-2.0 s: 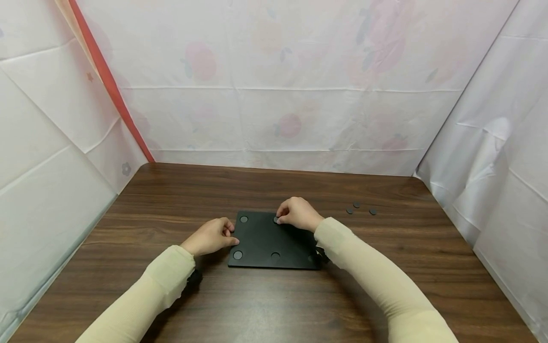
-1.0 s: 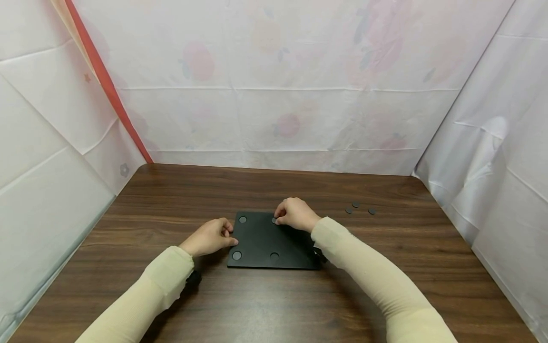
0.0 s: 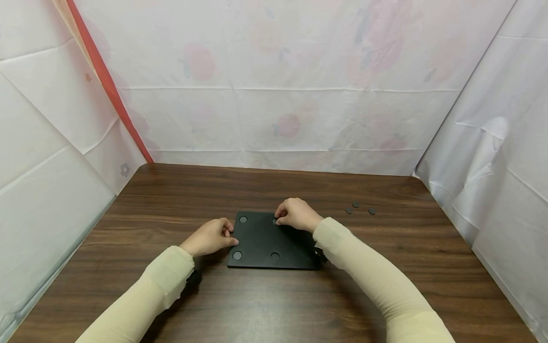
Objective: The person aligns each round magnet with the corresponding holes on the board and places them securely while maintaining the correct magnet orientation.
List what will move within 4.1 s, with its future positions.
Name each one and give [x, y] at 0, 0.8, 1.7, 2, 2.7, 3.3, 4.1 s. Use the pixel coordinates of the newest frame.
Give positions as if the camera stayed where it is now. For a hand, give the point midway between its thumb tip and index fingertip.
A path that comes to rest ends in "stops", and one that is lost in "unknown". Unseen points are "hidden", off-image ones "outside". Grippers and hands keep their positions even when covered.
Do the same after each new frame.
right hand: [268, 222] [283, 208] [322, 201] [333, 200] [347, 208] stops

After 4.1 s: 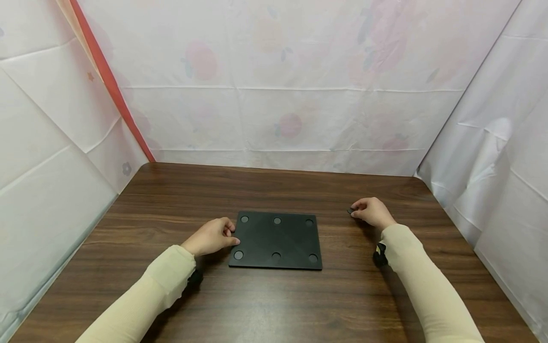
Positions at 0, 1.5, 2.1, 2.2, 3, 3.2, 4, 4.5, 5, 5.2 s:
small round dark magnet: [350, 211] [350, 213] [339, 209] [335, 209] [309, 218] [301, 224] [281, 246] [277, 255] [275, 256] hidden
right hand: [346, 211] [345, 213] [333, 211] [330, 211] [303, 222] [296, 228] [275, 249] [270, 257] [268, 258] unknown

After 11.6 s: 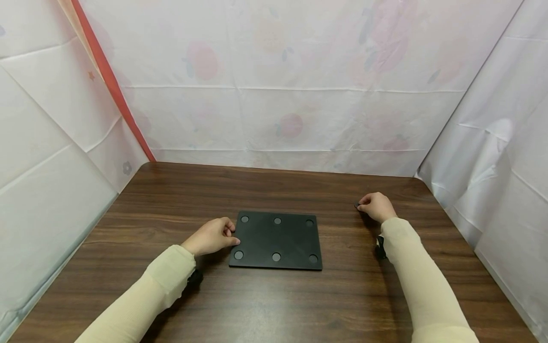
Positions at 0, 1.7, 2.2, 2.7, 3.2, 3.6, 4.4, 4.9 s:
small round dark magnet: [359, 207] [347, 204] [333, 205] [323, 212] [315, 217] [311, 220] stops
right hand: [353, 207] [340, 205] [327, 208] [318, 214] [311, 219] [306, 222] stops

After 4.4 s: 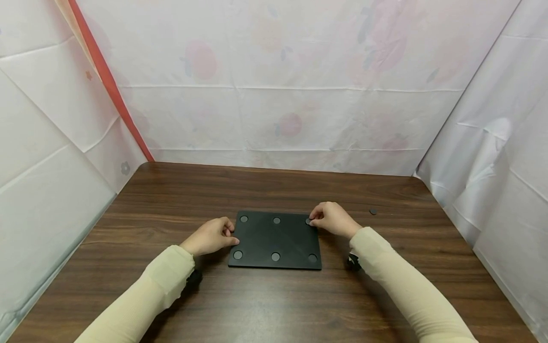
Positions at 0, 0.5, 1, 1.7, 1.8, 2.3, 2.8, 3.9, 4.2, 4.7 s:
right hand: [304, 223] [303, 224] [306, 220] [320, 205] [324, 204] [347, 200] [362, 203] [369, 209] stops

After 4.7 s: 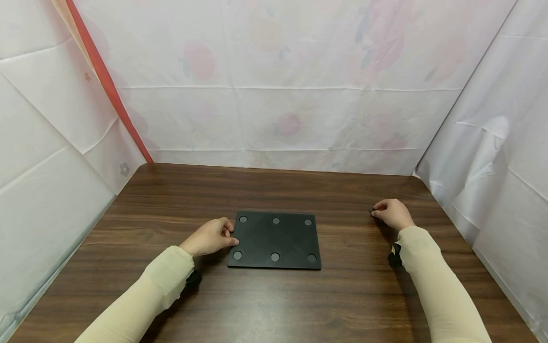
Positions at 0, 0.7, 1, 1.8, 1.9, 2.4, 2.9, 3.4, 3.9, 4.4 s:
small round dark magnet: [372, 212] [372, 212] [372, 213] [362, 210] [359, 210] [347, 211] [336, 220] [328, 229] [319, 240] [314, 251]
right hand: [368, 211] [367, 213] [366, 213] [357, 210] [355, 210] [343, 213] [331, 222] [322, 232] [314, 243] [308, 253]

